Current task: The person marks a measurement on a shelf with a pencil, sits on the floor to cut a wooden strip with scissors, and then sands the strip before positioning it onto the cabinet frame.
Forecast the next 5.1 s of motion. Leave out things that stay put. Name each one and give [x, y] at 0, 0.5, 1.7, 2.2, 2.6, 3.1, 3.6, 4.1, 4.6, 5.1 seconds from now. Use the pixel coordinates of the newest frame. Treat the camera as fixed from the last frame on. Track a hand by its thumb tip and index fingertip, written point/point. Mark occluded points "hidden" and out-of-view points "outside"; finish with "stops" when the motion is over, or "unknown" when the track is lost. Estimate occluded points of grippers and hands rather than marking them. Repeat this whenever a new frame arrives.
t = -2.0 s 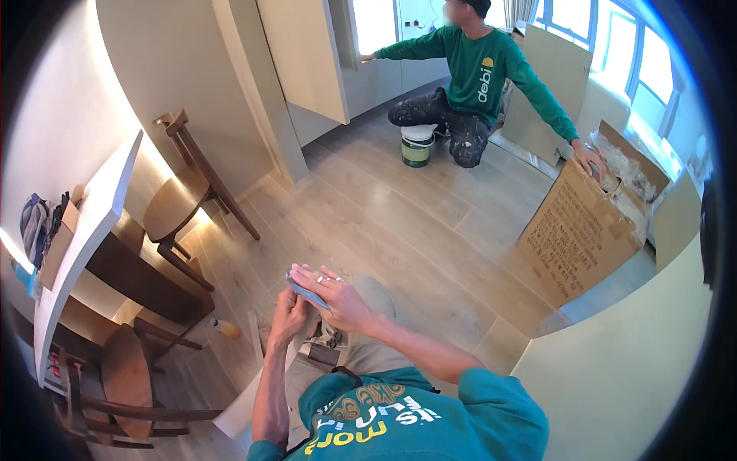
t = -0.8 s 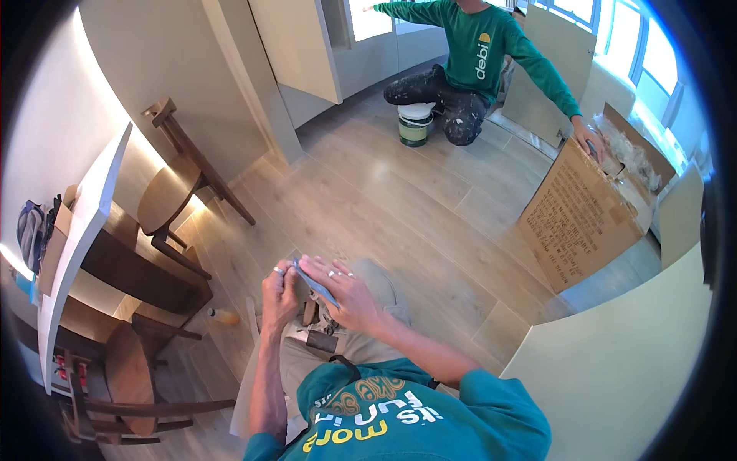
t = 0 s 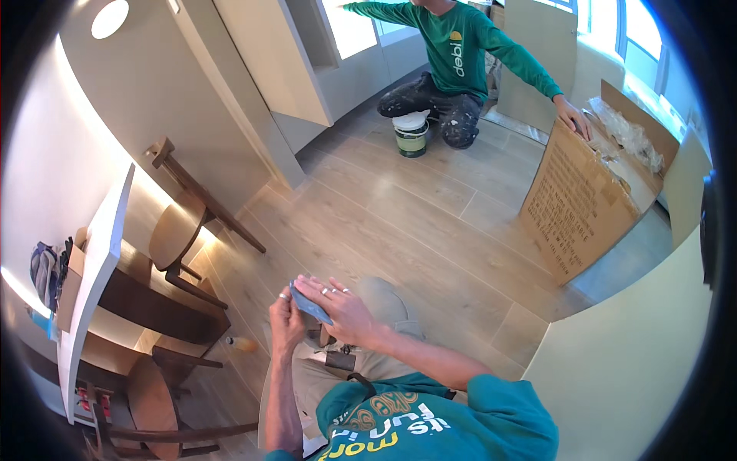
long beige laminate strip: [266, 380] [267, 395] [268, 388] [245, 363] [257, 381] [214, 391] [74, 381] outside outside outside
blue-gray sanding block: [310, 305] [313, 301] [311, 300] [324, 331] [301, 335] hidden hidden hidden hidden hidden
left hand: [295, 293]/[301, 293] [300, 289]/[307, 291] [303, 292]/[310, 293] [237, 282]/[247, 288] [247, 310]/[257, 315] [245, 296]/[246, 303] [158, 208]/[168, 222] [312, 6]/outside outside outside
right hand: [321, 313]/[300, 283] [323, 309]/[304, 279] [318, 307]/[298, 277] [335, 345]/[327, 331] [289, 313]/[285, 302] [250, 284]/[256, 292] [168, 205]/[186, 216] outside outside outside

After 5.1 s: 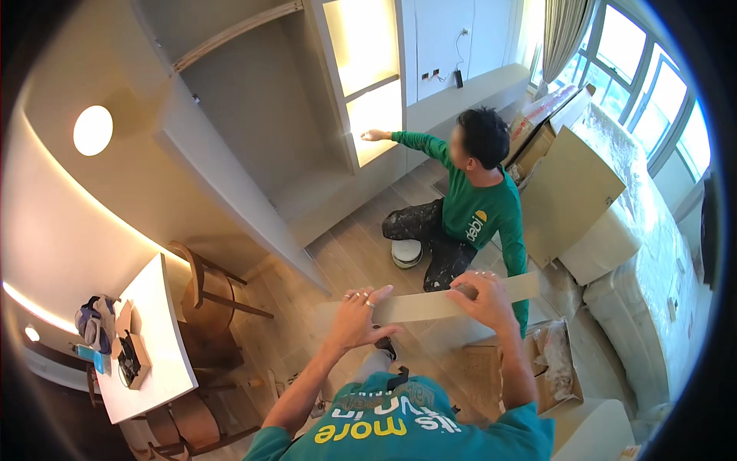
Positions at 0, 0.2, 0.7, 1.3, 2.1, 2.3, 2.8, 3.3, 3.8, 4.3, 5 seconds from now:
long beige laminate strip: [420, 307] [421, 280] [405, 196] [361, 102] [242, 30] [235, 31] [233, 33] [234, 37] [244, 30] [236, 34] [233, 36]
left hand: [394, 321]/[388, 288] [374, 284]/[367, 258] [324, 204]/[328, 209] [284, 119]/[290, 123] [191, 63]/[200, 63] [188, 68]/[198, 68] [185, 71]/[194, 71] [172, 86]/[180, 87] [172, 84]/[179, 83] [167, 85]/[175, 85] [161, 88]/[169, 88]
right hand: [450, 293]/[456, 289] [449, 269]/[455, 261] [425, 179]/[428, 167] [380, 92]/[376, 81] [268, 15]/[265, 9] [263, 16]/[259, 10] [260, 18]/[257, 11] [248, 27]/[249, 22] [270, 14]/[275, 7] [267, 27]/[271, 9] [267, 29]/[270, 11]

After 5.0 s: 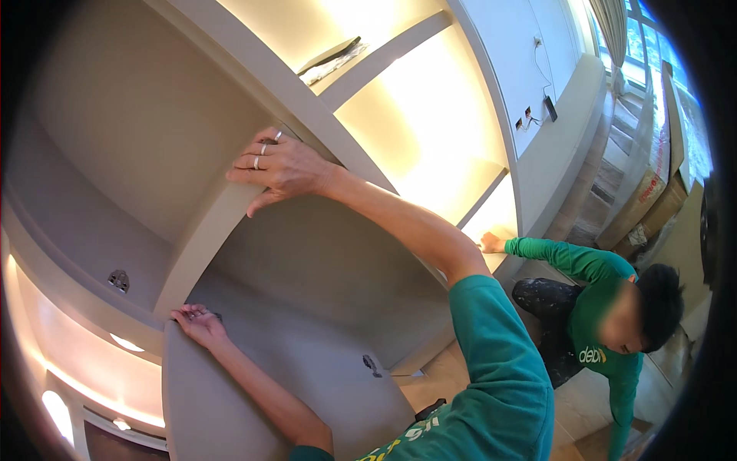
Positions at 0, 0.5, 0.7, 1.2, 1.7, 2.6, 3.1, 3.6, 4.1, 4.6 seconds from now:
left hand: [170, 313]/[178, 308] [170, 317]/[179, 313] [172, 315]/[181, 310] [172, 315]/[182, 310] [174, 315]/[183, 310] [182, 306]/[191, 303] [172, 310]/[182, 305] [172, 309]/[181, 302] [189, 313]/[193, 311] [275, 137]/[269, 137]
right hand: [251, 216]/[235, 177] [251, 208]/[240, 180] [274, 181]/[275, 168] [297, 137]/[286, 151] [298, 144]/[294, 152] [313, 130]/[309, 130] [302, 134]/[298, 142] [292, 121]/[300, 126] [284, 121]/[306, 125] [300, 137]/[297, 138]

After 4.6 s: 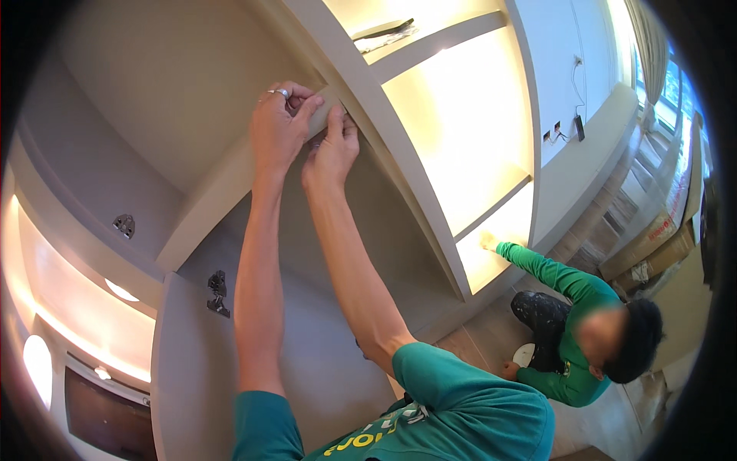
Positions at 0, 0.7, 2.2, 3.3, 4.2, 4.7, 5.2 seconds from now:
long beige laminate strip: [230, 182] [232, 184] [224, 198] [213, 203] [218, 198] [236, 184] [224, 197]
left hand: [316, 97]/[309, 97] [320, 92]/[306, 91] [246, 126]/[243, 120] [153, 212]/[149, 209] [145, 222]/[139, 217] [212, 243]/[206, 246] [211, 219]/[218, 221]
right hand: [341, 103]/[337, 103] [338, 111]/[335, 114] [328, 128]/[345, 133] [254, 92]/[260, 82] [275, 82]/[279, 72] [291, 151]/[268, 126] [307, 148]/[276, 131]

